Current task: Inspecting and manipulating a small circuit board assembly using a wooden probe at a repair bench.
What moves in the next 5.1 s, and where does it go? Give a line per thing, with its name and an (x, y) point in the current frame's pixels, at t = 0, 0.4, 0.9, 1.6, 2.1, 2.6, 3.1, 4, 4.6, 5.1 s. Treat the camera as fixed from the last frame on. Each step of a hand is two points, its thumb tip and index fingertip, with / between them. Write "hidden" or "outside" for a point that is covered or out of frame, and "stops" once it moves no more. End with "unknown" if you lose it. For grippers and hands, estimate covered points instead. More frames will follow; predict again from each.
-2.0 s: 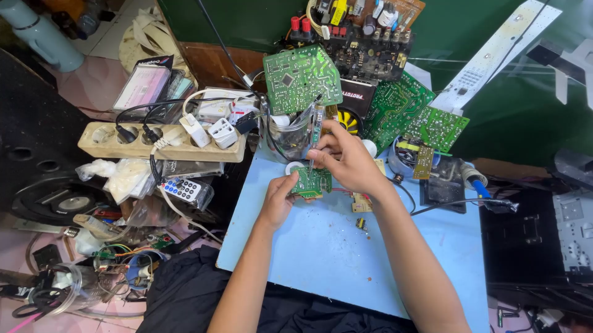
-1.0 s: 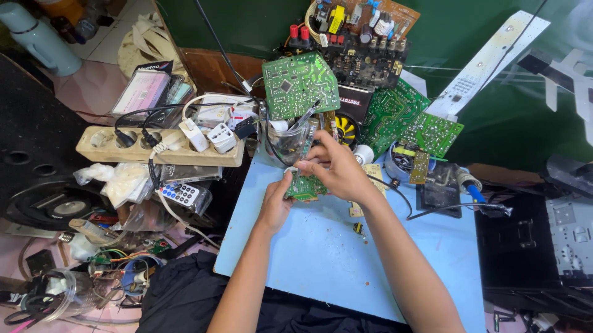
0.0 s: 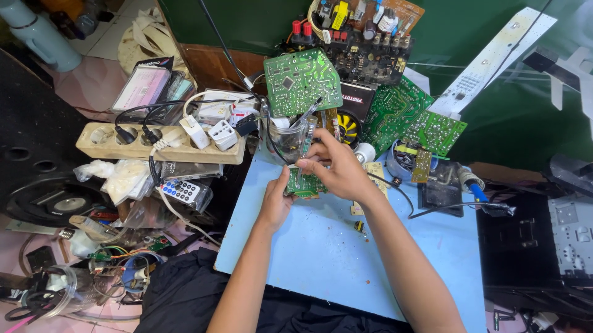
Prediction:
small circuit board with cable: (305, 183) (308, 183) (308, 183) (311, 184) (309, 185) (310, 186) (311, 187) (311, 182) (313, 180) (313, 174)
clear-handled tester screwdriver: (309, 139) (315, 136) (316, 137) (316, 136) (319, 135) (319, 134) (319, 136) (347, 128) (351, 140) (351, 144)
left hand: (288, 167)/(310, 175) (288, 166)/(311, 177) (289, 168)/(310, 178) (294, 171)/(311, 184) (290, 169)/(309, 184) (293, 169)/(309, 189) (294, 170)/(308, 191) (323, 202)/(315, 176) (331, 203)/(312, 173) (327, 188)/(307, 166)
right hand: (299, 161)/(305, 144) (309, 157)/(311, 137) (309, 159)/(312, 136) (312, 157)/(313, 133) (313, 154)/(316, 128) (315, 152)/(318, 128) (316, 154)/(313, 130) (340, 142)/(347, 118) (339, 154)/(340, 140) (336, 155)/(336, 144)

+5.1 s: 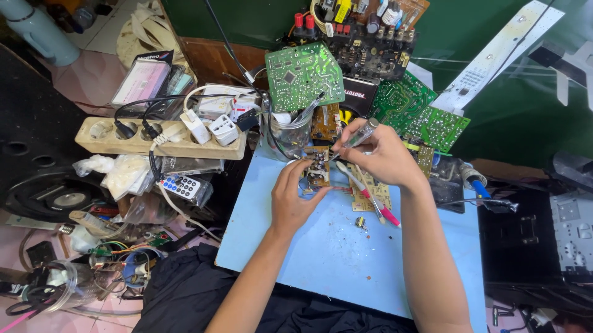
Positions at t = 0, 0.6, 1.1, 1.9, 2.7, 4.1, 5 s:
small circuit board with cable: (316, 170) (320, 174) (322, 174) (324, 180) stops
clear-handled tester screwdriver: (355, 140) (344, 134) (344, 129) (334, 145) (334, 144) (333, 156) (338, 172)
left hand: (330, 185)/(310, 162) (333, 187)/(314, 167) (333, 187)/(318, 170) (335, 198)/(319, 160) (335, 199)/(317, 163) (328, 192)/(319, 165) (328, 184)/(324, 174)
right hand: (340, 151)/(340, 140) (331, 148)/(336, 134) (339, 140)/(346, 135) (326, 155)/(331, 145) (330, 159)/(336, 152) (329, 175)/(330, 163) (346, 191)/(346, 169)

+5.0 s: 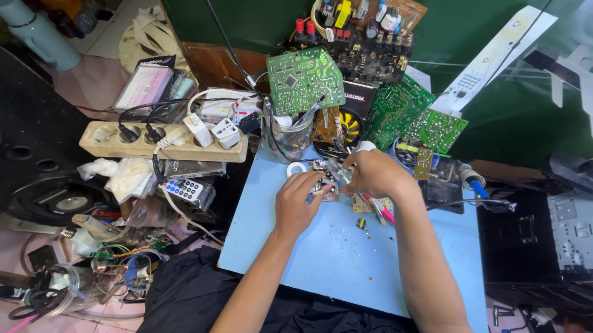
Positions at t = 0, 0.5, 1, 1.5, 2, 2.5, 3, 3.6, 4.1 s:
clear-handled tester screwdriver: (338, 174) (341, 133) (302, 122) (305, 127) (307, 135) (309, 132) (308, 127) (316, 122) (316, 122)
thin wooden probe stick: (374, 203) (374, 203) hidden hidden hidden hidden hidden hidden (371, 188)
left hand: (328, 186)/(324, 176) (325, 185)/(318, 177) (325, 186)/(319, 180) (321, 184)/(319, 178) (316, 185)/(321, 180) (323, 185)/(321, 181) (330, 190)/(321, 180) stops
right hand: (346, 192)/(345, 171) (337, 147)/(350, 113) (296, 136)/(309, 123) (301, 140)/(314, 136) (301, 147)/(313, 142) (299, 147)/(313, 141) (301, 131)/(316, 109) (316, 131)/(329, 110) (358, 168)/(361, 162)

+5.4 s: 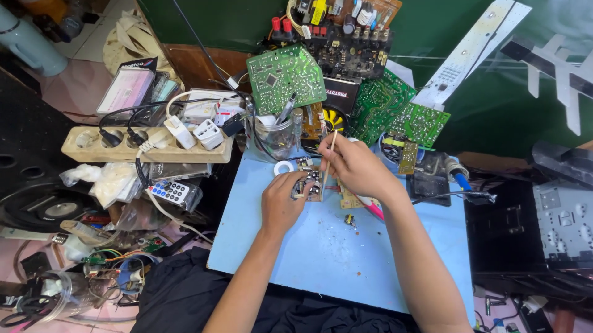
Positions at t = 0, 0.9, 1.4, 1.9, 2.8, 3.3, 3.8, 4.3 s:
thin wooden probe stick: (328, 165) (318, 172) (334, 154) (316, 185) stops
left hand: (312, 182)/(306, 174) (302, 183)/(303, 176) (301, 181)/(301, 175) (297, 178)/(298, 174) (299, 178)/(303, 171) (301, 179)/(303, 173) (304, 184)/(304, 175) (303, 184)/(303, 175)
right hand: (325, 150)/(321, 156) (321, 162)/(314, 164) (326, 153)/(323, 161) (311, 196)/(323, 191) (316, 198)/(325, 188) (323, 192)/(326, 184) stops

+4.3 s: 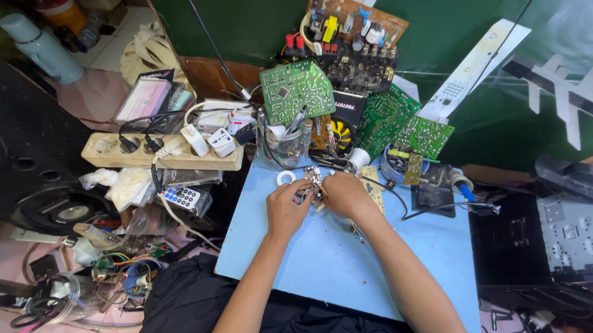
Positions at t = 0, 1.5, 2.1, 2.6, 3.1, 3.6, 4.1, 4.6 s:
small circuit board with cable: (311, 188) (319, 189) (318, 189) (320, 187) (315, 192) (324, 184) (329, 168) (323, 168)
thin wooden probe stick: (323, 191) (342, 162) (340, 161) (334, 159) (325, 185) (338, 169) (349, 155) (346, 155)
left hand: (310, 192)/(310, 182) (324, 201)/(320, 179) (324, 199)/(313, 178) (315, 187)/(304, 171) (305, 181)/(305, 176) (304, 182)/(306, 182) (314, 188)/(326, 184) (290, 181)/(306, 173)
right hand: (328, 197)/(330, 196) (343, 182)/(349, 183) (335, 163)/(334, 156) (330, 169)/(330, 169) (322, 194)/(322, 191) (332, 172)/(331, 170) (339, 149)/(341, 149) (342, 146)/(341, 149)

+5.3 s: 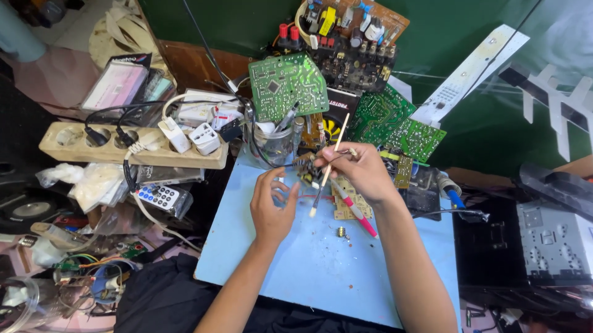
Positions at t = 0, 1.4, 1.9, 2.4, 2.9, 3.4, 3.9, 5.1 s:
small circuit board with cable: (309, 170) (296, 169) (297, 170) (297, 173) (297, 171) (296, 170) (298, 171) (302, 199)
thin wooden probe stick: (330, 165) (317, 172) (325, 169) (325, 173) (324, 168) (331, 162) (334, 154) (309, 180)
left hand: (294, 184)/(281, 170) (298, 184)/(297, 184) (295, 182)/(297, 185) (293, 184)/(298, 183) (294, 183)/(299, 182) (290, 184)/(295, 184) (294, 184)/(297, 186) (289, 181)/(291, 175)
right hand: (322, 153)/(317, 154) (309, 181)/(310, 169) (316, 164)/(314, 149) (319, 162)/(330, 144) (319, 157)/(325, 138) (325, 148)/(332, 128) (322, 145)/(339, 122) (300, 181)/(295, 169)

